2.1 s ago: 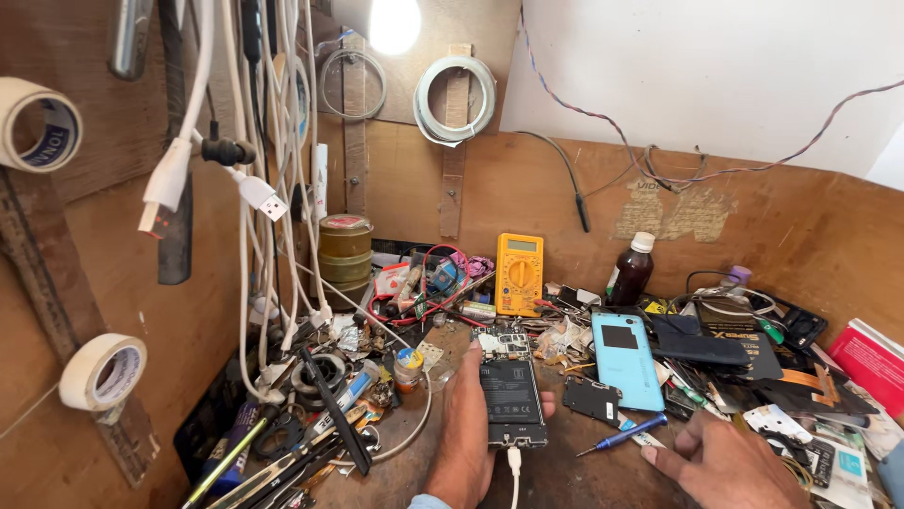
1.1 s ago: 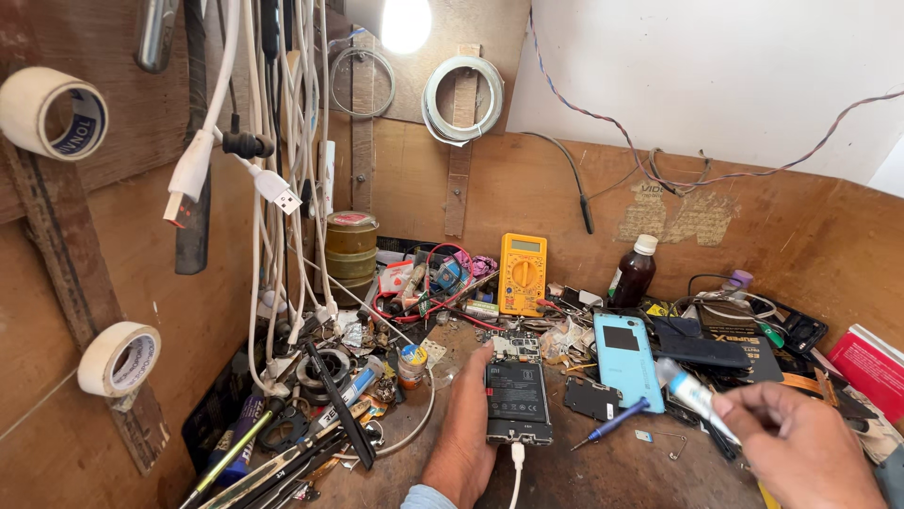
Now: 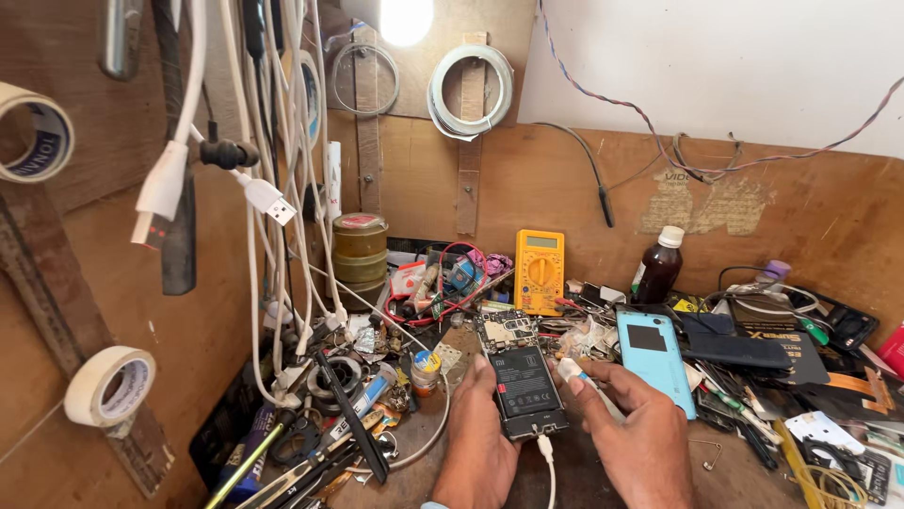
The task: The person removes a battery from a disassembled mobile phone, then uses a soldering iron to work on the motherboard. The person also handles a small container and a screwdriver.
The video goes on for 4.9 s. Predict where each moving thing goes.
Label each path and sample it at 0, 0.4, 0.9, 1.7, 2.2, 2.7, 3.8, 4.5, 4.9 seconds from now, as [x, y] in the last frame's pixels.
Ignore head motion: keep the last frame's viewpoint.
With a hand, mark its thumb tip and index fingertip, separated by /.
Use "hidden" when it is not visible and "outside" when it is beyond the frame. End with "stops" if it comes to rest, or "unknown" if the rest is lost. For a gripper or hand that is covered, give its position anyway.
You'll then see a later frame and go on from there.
disassembled mobile phone: [521, 375] [524, 387] [526, 391] [528, 391] [529, 391] [514, 389] stops
black phone battery: [524, 382] [528, 394] [530, 399] [531, 399] [533, 399] [518, 395] stops
flat metal pry tool with blue and white label: [588, 386] [584, 399] [579, 407] [578, 400] [589, 405] [587, 412] [576, 419] stops
white charging cable: [548, 458] [553, 474] [559, 481] [556, 477] [557, 482] [548, 473] stops
left hand: [479, 361]/[511, 351] [485, 368]/[511, 356] [495, 368]/[517, 356] [488, 370]/[513, 357] [487, 371]/[513, 358] [474, 372]/[498, 356] [471, 367]/[492, 350] [467, 376]/[487, 356] [468, 373]/[492, 357]
right hand: [574, 379]/[584, 374] [561, 390]/[578, 375] [567, 405]/[574, 380] [576, 395]/[573, 395] [575, 405]/[580, 388] [564, 403]/[570, 390] [555, 409]/[557, 399] [575, 411]/[566, 405] [567, 417]/[567, 399]

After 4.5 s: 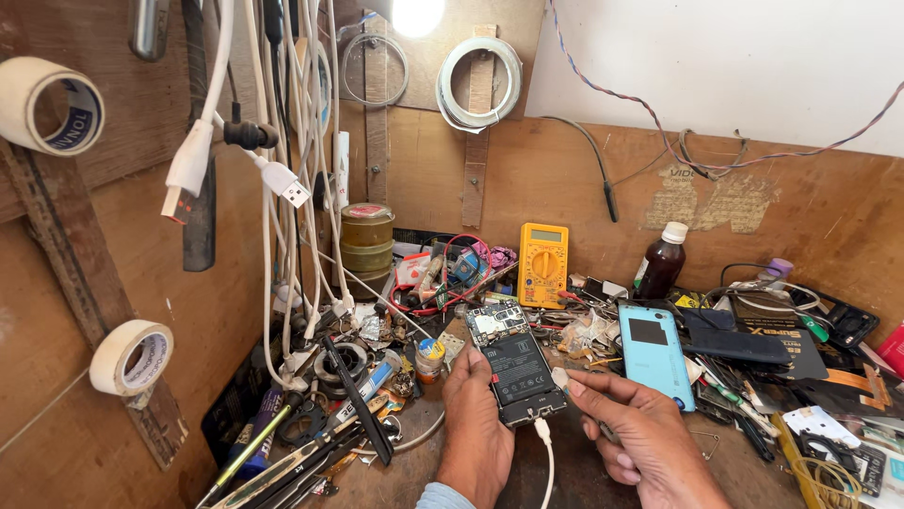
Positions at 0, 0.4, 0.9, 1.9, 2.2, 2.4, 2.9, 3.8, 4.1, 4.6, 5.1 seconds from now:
disassembled mobile phone: [514, 365] [514, 366] [521, 366] [522, 368] [518, 367] [521, 373] [534, 381] [532, 378] [534, 378] [534, 380] [540, 384]
black phone battery: [518, 369] [518, 372] [525, 372] [525, 372] [523, 373] [525, 381] [537, 387] [536, 386] [539, 385] [539, 387] [543, 393]
flat metal pry tool with blue and white label: [572, 389] [576, 392] [577, 392] [577, 391] [584, 384] [597, 372] [597, 383] [600, 388] stops
white charging cable: [548, 444] [546, 449] [552, 447] [554, 450] [552, 448] [551, 457] [561, 465] [559, 469] [563, 471] [565, 471] [565, 479]
left hand: [473, 351]/[493, 333] [474, 349]/[498, 335] [482, 351]/[505, 338] [484, 351]/[512, 341] [479, 351]/[499, 340] [479, 355]/[502, 339] [496, 354]/[519, 333] [494, 354]/[522, 336] [498, 351]/[527, 339] [487, 350]/[531, 341] [491, 349]/[557, 361]
right hand: [577, 386]/[568, 381] [569, 392]/[569, 376] [583, 389]/[572, 382] [588, 389]/[573, 385] [586, 378]/[578, 385] [585, 378]/[586, 394] [575, 391]/[578, 399] [580, 400]/[584, 423] [578, 398]/[598, 430] [570, 403]/[592, 427] [564, 401]/[586, 427]

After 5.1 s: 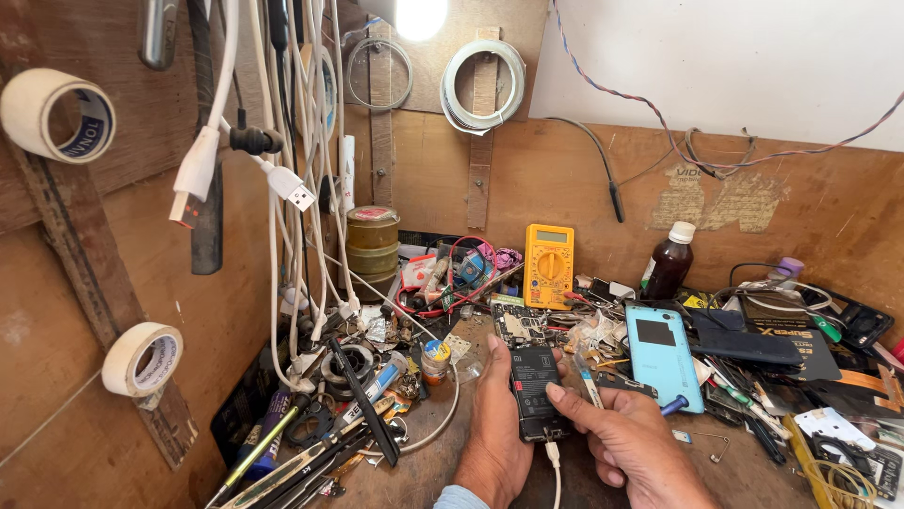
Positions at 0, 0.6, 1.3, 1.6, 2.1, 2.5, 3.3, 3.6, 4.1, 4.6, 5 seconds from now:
disassembled mobile phone: [534, 373] [534, 375] [540, 381] stops
black phone battery: [537, 382] [536, 385] [544, 388] [544, 386] [553, 388] [558, 389] [583, 381] [615, 370] [661, 396] [673, 419] [685, 423]
flat metal pry tool with blue and white label: [588, 380] [589, 383] [589, 385] [592, 384] [595, 379] [610, 386] [651, 377] [677, 385] [730, 394] [738, 394] [649, 330]
left hand: [486, 339]/[551, 351] [490, 339]/[552, 357] [495, 344]/[528, 345] [496, 343]/[532, 343] [505, 343]/[537, 345] [506, 343]/[544, 349] [503, 345]/[545, 343] [507, 347]/[551, 345] [499, 345]/[561, 345] [501, 344]/[560, 348] [501, 342]/[553, 342]
right hand: [558, 390]/[579, 416] [558, 393]/[578, 416] [557, 388]/[570, 416] [558, 387]/[573, 415] [559, 391]/[584, 410] [566, 391]/[583, 410] [599, 382]/[616, 394] [626, 374]/[640, 393] [677, 393]/[682, 414] [691, 404]/[711, 409] [614, 339]/[610, 341]

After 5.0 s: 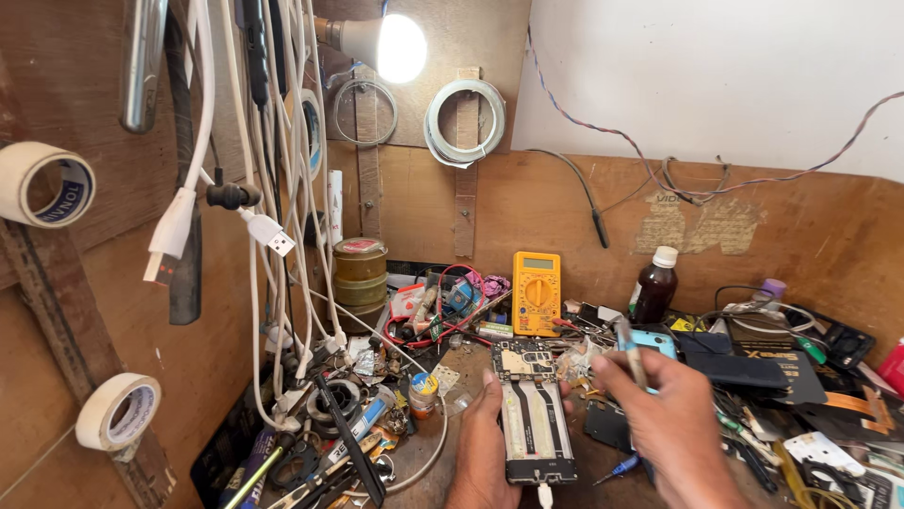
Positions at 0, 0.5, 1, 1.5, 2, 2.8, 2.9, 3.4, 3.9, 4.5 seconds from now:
disassembled mobile phone: [533, 411] [542, 413] [543, 411] [542, 413] [549, 417] [557, 421] [555, 423] [546, 414] stops
black phone battery: [673, 450] [689, 457] [689, 457] [689, 457] [689, 457] [689, 457] [689, 457] [689, 457] [689, 457] hidden
flat metal pry tool with blue and white label: [631, 356] [607, 379] [605, 382] [602, 386] [618, 383] [623, 383] [624, 382] [606, 360] [586, 374] [626, 380]
left hand: [487, 374]/[538, 372] [548, 405]/[544, 374] [532, 383]/[544, 372] [505, 377]/[543, 377] [544, 402]/[546, 374] [551, 409]/[543, 373] [547, 410]/[541, 374] [535, 407]/[519, 353] [537, 414]/[524, 355] [534, 407]/[522, 357]
right hand: [597, 367]/[595, 369] [577, 372]/[578, 375] [573, 376]/[576, 384] [572, 375]/[575, 382] [585, 377]/[591, 376] [587, 373]/[585, 392] [590, 369]/[587, 391] [619, 351]/[591, 373] [568, 372]/[574, 386] [644, 343]/[598, 370]

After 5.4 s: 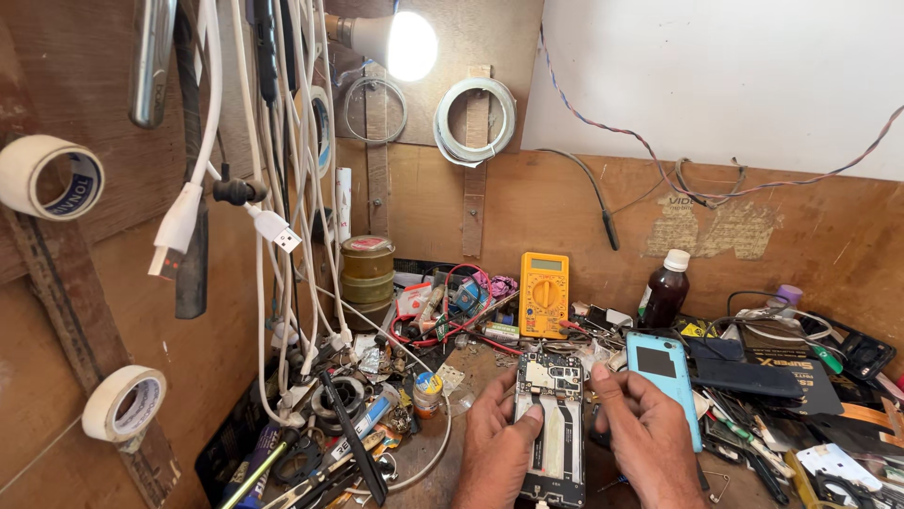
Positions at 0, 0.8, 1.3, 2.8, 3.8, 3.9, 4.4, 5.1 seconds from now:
flat metal pry tool with blue and white label: [606, 372] [626, 381] [625, 387] [616, 387] [621, 383] [620, 384] [620, 384] [620, 395]
left hand: [538, 411]/[527, 367] [544, 427]/[530, 359] [544, 426]/[532, 359] [546, 433]/[541, 370] [546, 425]/[537, 365] [546, 426]/[537, 364] [540, 412]/[540, 379] [529, 389]/[532, 387]
right hand: [601, 371]/[596, 396] [616, 375]/[624, 367] [603, 375]/[616, 368] [617, 385]/[610, 389] [616, 380]/[616, 382] [616, 382]/[618, 385] [613, 383]/[617, 387] [587, 396]/[585, 409]

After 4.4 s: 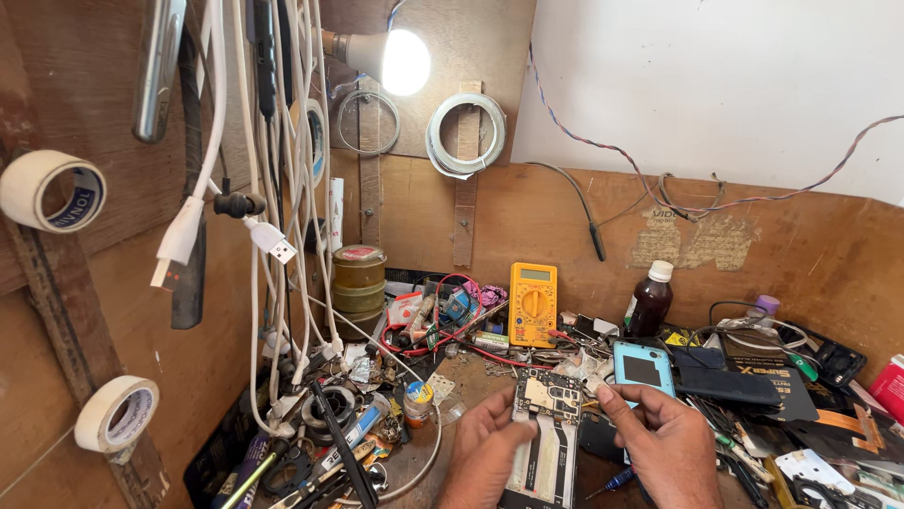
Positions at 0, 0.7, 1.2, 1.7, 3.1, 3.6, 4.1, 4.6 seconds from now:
flat metal pry tool with blue and white label: [609, 394] [609, 406] [619, 414] [615, 413] [621, 405] [629, 398] [708, 489] [700, 492]
left hand: [531, 423]/[531, 390] [520, 400]/[523, 398] [538, 426]/[532, 395] [537, 400]/[533, 398] [522, 390]/[529, 400] [541, 427]/[531, 395] [537, 430]/[509, 374] [536, 432]/[513, 378]
right hand: [602, 393]/[606, 398] [577, 406]/[575, 420] [587, 413]/[585, 426] [581, 415]/[580, 428] [585, 402]/[584, 410] [600, 388]/[593, 403] [719, 495]/[731, 483] [596, 435]/[601, 419]

